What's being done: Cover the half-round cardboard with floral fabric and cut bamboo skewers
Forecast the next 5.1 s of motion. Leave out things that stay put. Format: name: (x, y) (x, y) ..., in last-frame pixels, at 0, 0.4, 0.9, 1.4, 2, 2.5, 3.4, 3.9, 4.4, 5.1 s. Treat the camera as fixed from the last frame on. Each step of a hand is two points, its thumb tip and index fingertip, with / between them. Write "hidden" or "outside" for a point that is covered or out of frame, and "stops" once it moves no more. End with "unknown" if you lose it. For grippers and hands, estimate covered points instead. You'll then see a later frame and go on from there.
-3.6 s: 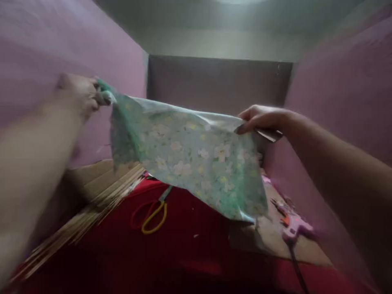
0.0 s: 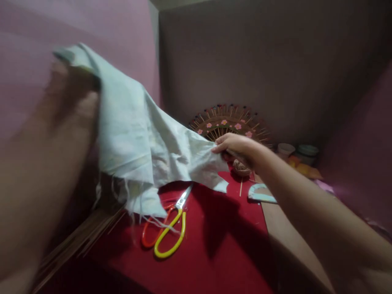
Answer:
pale green floral fabric: (150, 147) (209, 176) (217, 180) (221, 206) (221, 197) stops
plain half-round cardboard piece: hidden (303, 226) (311, 241) (308, 265) outside (239, 230) (237, 243) (237, 243) (236, 229) (234, 241)
right hand: (213, 153)/(217, 154) (253, 182)/(254, 181) (260, 198)/(261, 200) unknown

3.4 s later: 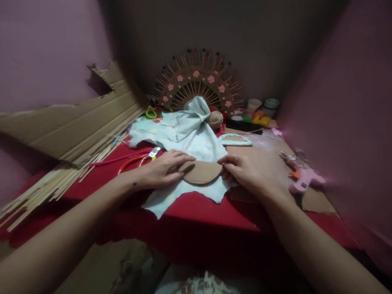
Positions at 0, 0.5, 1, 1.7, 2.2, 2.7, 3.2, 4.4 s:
plain half-round cardboard piece: (201, 172) (201, 174) (200, 162) (199, 173) (199, 175) (199, 176) (199, 175) (202, 176)
left hand: (181, 172)/(196, 161) (187, 173)/(195, 162) (186, 172)/(191, 159) (187, 171)/(195, 162) (188, 181)/(194, 164) (187, 178)/(192, 168) (189, 183)/(193, 171) (196, 187)/(201, 166)
right hand: (226, 168)/(217, 166) (225, 175)/(214, 162) (221, 165)/(215, 165) (222, 173)/(214, 162) (219, 183)/(212, 166) (219, 184)/(211, 170) (218, 183)/(211, 174) (226, 198)/(217, 198)

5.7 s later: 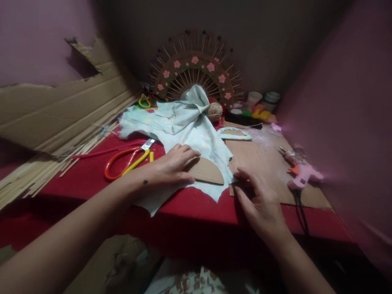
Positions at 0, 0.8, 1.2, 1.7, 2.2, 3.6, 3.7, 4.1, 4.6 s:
left hand: (195, 177)/(201, 160) (193, 177)/(200, 159) (193, 177)/(199, 160) (192, 178)/(199, 160) (189, 172)/(196, 156) (188, 175)/(193, 163) (188, 174)/(193, 163) (187, 176)/(193, 163) (193, 184)/(194, 172)
right hand: (239, 185)/(237, 170) (238, 177)/(232, 182) (240, 177)/(232, 182) (240, 177)/(233, 182) (240, 178)/(233, 182) (234, 186)/(226, 179) (229, 190)/(220, 187) (218, 191)/(215, 195) (221, 183)/(217, 187)

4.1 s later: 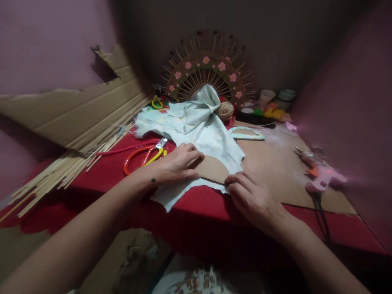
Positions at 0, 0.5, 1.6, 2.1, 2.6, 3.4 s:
plain half-round cardboard piece: (211, 170) (212, 170) (215, 168) (217, 167) (215, 165) (214, 162)
left hand: (200, 174)/(204, 162) (206, 182)/(206, 170) (201, 163)/(199, 168) (206, 174)/(220, 177) (202, 170)/(218, 177) (205, 173)/(210, 178)
right hand: (231, 190)/(228, 194) (234, 182)/(229, 186) (235, 177)/(230, 181) (238, 176)/(231, 175) (247, 172)/(240, 178) (216, 179)/(208, 165)

